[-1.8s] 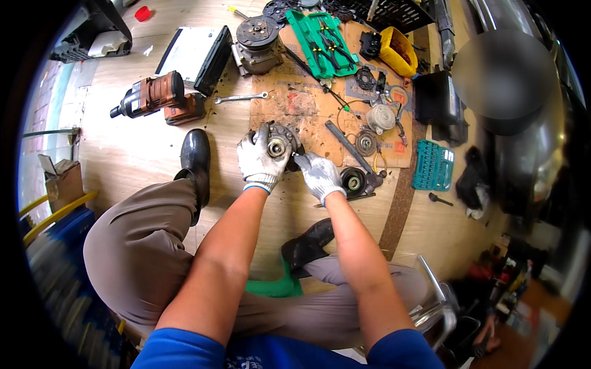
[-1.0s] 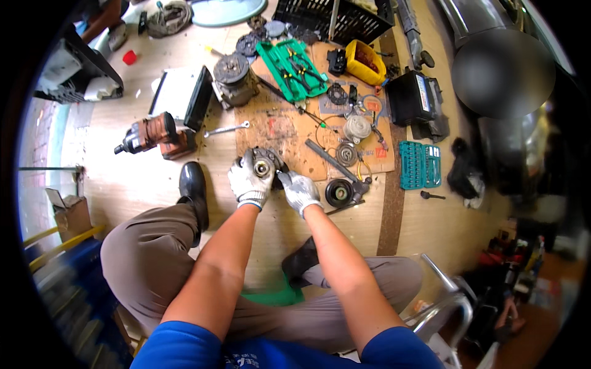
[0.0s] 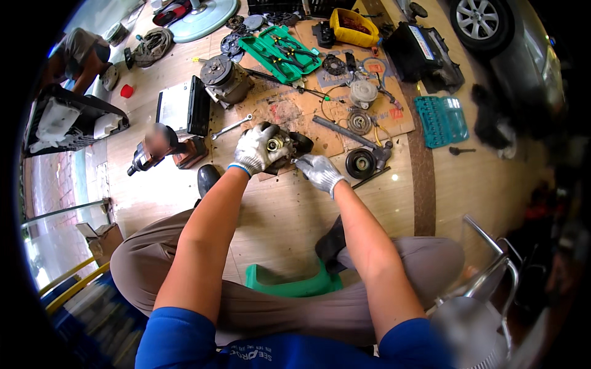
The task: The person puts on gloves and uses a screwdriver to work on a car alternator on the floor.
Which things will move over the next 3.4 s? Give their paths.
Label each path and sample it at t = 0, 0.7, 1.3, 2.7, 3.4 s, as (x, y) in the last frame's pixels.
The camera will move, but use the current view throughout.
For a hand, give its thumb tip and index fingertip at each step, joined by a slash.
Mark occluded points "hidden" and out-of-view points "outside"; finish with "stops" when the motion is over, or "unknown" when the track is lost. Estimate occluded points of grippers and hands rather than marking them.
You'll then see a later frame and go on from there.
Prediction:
metal alternator body with exposed shaft: (278, 148) (277, 148) (277, 148) (276, 135) (280, 136)
small dark-handled screwdriver: (295, 161) (292, 159) (288, 160) (307, 181) (296, 146)
right hand: (296, 162)/(299, 164) (293, 159)/(299, 159) (288, 160)/(293, 160) (305, 172)/(308, 180) (294, 148)/(298, 148)

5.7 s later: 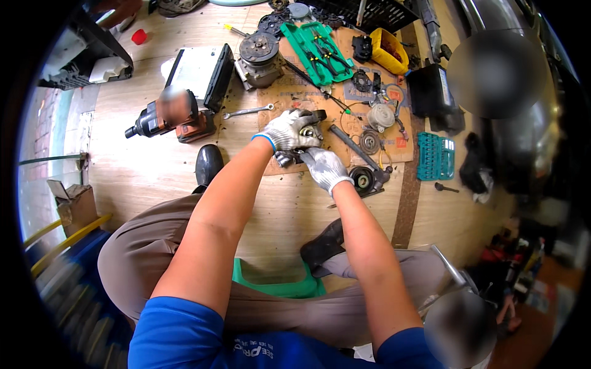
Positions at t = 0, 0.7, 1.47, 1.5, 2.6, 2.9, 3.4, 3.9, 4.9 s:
small dark-handled screwdriver: (301, 152) (294, 160) (299, 166) (296, 165) (306, 150) (305, 153) (298, 166) (307, 156) hidden
right hand: (302, 155)/(305, 155) (296, 154)/(295, 158) (298, 152)/(292, 163) (299, 152)/(292, 162) (306, 152)/(310, 156) (305, 154)/(310, 154) (296, 160)/(297, 172) (306, 157)/(309, 160) (302, 154)/(302, 156)

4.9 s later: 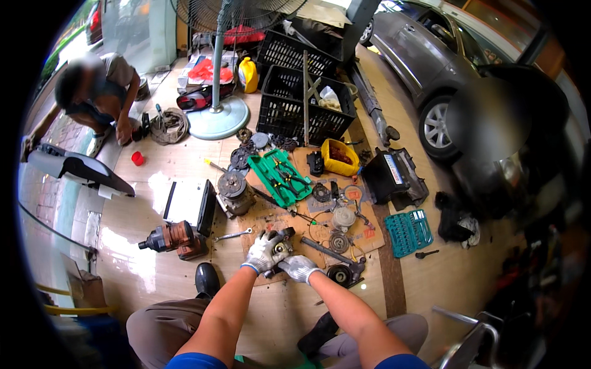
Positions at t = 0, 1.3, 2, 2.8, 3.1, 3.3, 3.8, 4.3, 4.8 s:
metal alternator body with exposed shaft: (279, 250) (283, 248) (282, 248) (273, 247) (267, 246) (271, 249) (277, 248) stops
small dark-handled screwdriver: hidden hidden hidden hidden (265, 268) (292, 285) (294, 243) (284, 236) (284, 238)
left hand: (286, 256)/(281, 235) (290, 247)/(282, 233) (287, 249)/(281, 236) (283, 255)/(273, 235) (273, 255)/(266, 231) (279, 256)/(258, 229) (285, 243)/(263, 231) (286, 248)/(267, 234) (288, 248)/(267, 234)
right hand: (280, 264)/(282, 265) (287, 265)/(292, 269) (284, 269)/(288, 271) (269, 265)/(274, 266) (267, 264)/(265, 264) (290, 283)/(289, 287) (297, 246)/(298, 244) (286, 235)/(288, 235) (288, 237)/(290, 236)

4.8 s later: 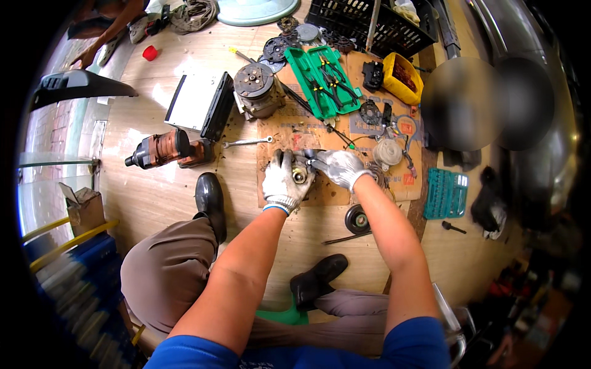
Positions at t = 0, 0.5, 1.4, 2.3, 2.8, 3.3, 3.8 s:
small dark-handled screwdriver: (309, 161) (313, 165) hidden hidden (318, 180) stops
right hand: (314, 162)/(318, 159) (312, 165)/(318, 171) (311, 164)/(315, 173) (326, 153)/(325, 161) (320, 184)/(321, 183) (321, 180)/(328, 181) (316, 183)/(324, 188)

